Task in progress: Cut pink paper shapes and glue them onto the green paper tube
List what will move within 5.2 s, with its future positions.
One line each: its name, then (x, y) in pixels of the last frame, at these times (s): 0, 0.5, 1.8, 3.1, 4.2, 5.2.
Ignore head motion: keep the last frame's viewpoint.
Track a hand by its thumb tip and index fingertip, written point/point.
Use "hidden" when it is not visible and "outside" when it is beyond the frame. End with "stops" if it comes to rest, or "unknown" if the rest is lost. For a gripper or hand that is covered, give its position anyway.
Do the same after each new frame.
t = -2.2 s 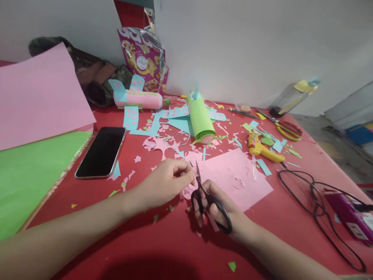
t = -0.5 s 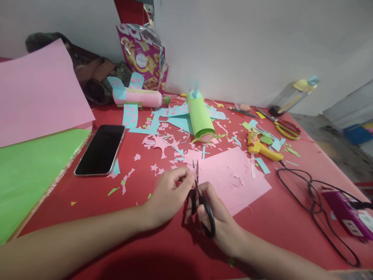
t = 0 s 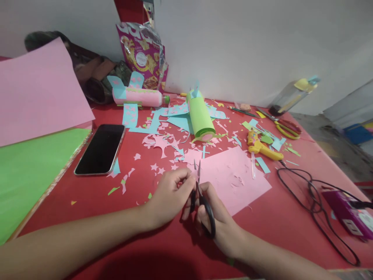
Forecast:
black-handled scissors: (198, 190) (197, 190) (200, 188) (221, 175) (222, 175) (206, 181)
small pink paper star: (194, 173) (195, 173) (196, 177) (203, 186) (204, 186) (190, 162)
left hand: (196, 174)/(190, 193) (197, 176)/(190, 194) (197, 176)/(188, 192) (203, 184)/(199, 196) (203, 187)/(197, 199) (191, 159)/(183, 169)
right hand: (200, 205)/(197, 205) (200, 203)/(195, 204) (200, 196)/(201, 197) (204, 185)/(220, 178) (206, 184)/(221, 177) (201, 199)/(209, 185)

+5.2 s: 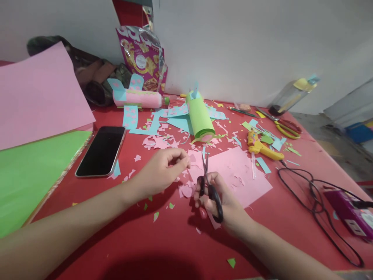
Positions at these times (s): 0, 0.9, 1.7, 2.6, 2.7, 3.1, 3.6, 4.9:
black-handled scissors: (206, 181) (202, 188) stops
small pink paper star: (189, 163) (194, 167) (194, 168) (194, 168) (193, 169) (192, 168) (192, 168) (194, 173)
left hand: (191, 160)/(183, 170) (193, 168)/(189, 179) (192, 167)/(188, 177) (193, 168)/(186, 178) (192, 168)/(184, 178) (191, 168)/(181, 178) (192, 170)/(182, 181) (193, 172)/(187, 184)
right hand: (201, 200)/(209, 186) (211, 211)/(203, 195) (215, 204)/(205, 195) (215, 204)/(206, 196) (213, 205)/(206, 197) (212, 207)/(206, 198) (211, 206)/(205, 197) (208, 204)/(206, 196)

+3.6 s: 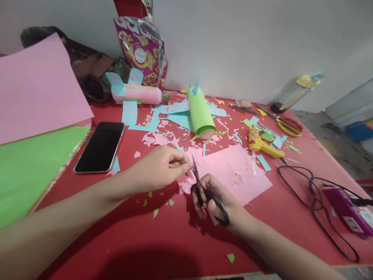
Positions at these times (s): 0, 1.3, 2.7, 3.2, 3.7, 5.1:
black-handled scissors: (200, 185) (201, 185) (199, 187) (198, 186) (209, 175) (235, 157)
small pink paper star: (192, 165) (194, 169) (195, 172) (195, 172) (192, 172) (184, 173)
left hand: (192, 167)/(183, 178) (194, 169)/(188, 181) (195, 171)/(190, 186) (194, 170)/(191, 185) (191, 168)/(186, 181) (185, 178)/(175, 187)
right hand: (212, 203)/(206, 194) (209, 200)/(206, 193) (204, 201)/(202, 197) (201, 202)/(201, 196) (208, 184)/(214, 185) (225, 165)/(240, 159)

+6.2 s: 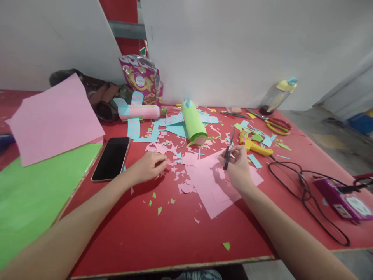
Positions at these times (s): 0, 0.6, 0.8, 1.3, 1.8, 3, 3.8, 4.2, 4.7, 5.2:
black-handled scissors: (228, 151) (227, 151) (227, 151) (226, 151) (226, 152) (235, 149) (222, 157) (222, 159) (206, 174) (203, 175)
small pink paper star: (168, 163) (169, 171) stops
pink paper scrap: (190, 159) (190, 159) (190, 159) (190, 159) (190, 159) (190, 159) (193, 166) (196, 169) (193, 177) (191, 179)
left hand: (167, 161)/(162, 170) (161, 164)/(159, 168) (151, 164)/(159, 170) (141, 169)/(159, 171) (166, 181)/(176, 177) (186, 178)/(186, 161) (192, 187)/(193, 182) (193, 187)/(194, 174) (191, 179)/(188, 192) (194, 182)/(187, 191)
right hand: (220, 159)/(234, 153) (218, 159)/(231, 153) (218, 159)/(232, 153) (216, 159)/(231, 153) (217, 159)/(230, 153) (224, 156)/(238, 150) (211, 166)/(225, 158) (211, 169)/(226, 160) (201, 183)/(211, 173) (200, 183)/(210, 174)

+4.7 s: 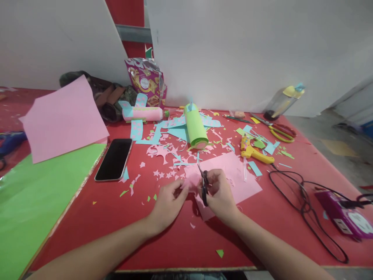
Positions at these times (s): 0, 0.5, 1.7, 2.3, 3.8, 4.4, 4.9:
black-handled scissors: (203, 180) (201, 181) (205, 180) (206, 176) (201, 177) (191, 191) (191, 190)
pink paper scrap: (191, 182) (189, 183) (190, 185) (192, 182) (180, 170) (177, 167) (177, 168)
left hand: (189, 185)/(185, 197) (191, 188)/(184, 196) (194, 188)/(188, 189) (192, 187)/(186, 186) (183, 174)/(173, 177) stops
right hand: (198, 189)/(209, 181) (198, 189)/(207, 181) (195, 191)/(210, 181) (195, 188)/(211, 177) (198, 183)/(205, 181) (191, 197)/(196, 196) (189, 195)/(195, 197)

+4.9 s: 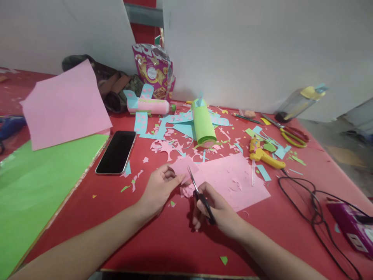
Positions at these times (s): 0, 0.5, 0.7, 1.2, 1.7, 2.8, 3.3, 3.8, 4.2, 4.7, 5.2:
black-handled scissors: (198, 193) (197, 193) (196, 193) (195, 195) (196, 198) (195, 198) (192, 201) (192, 203) (191, 203) (207, 182) (222, 177)
pink paper scrap: (184, 167) (182, 167) (182, 167) (181, 167) (183, 166) (186, 174) (177, 182) (177, 189) (176, 191) (186, 194) (186, 194)
left hand: (188, 174)/(178, 175) (185, 173)/(177, 173) (183, 173)/(177, 172) (180, 175)/(177, 166) (182, 174)/(184, 165) (183, 182)/(185, 182) (175, 188)/(184, 190) (171, 192)/(180, 193) (176, 195)/(180, 193) (187, 175)/(198, 160) (209, 185)/(209, 179)
right hand: (196, 198)/(201, 199) (193, 199)/(202, 198) (192, 201)/(202, 198) (194, 204)/(202, 199) (195, 207)/(204, 200) (199, 213)/(202, 203) (194, 217)/(202, 204) (191, 220)/(201, 207) (189, 220)/(201, 207) (207, 191)/(215, 190) (208, 185)/(225, 181)

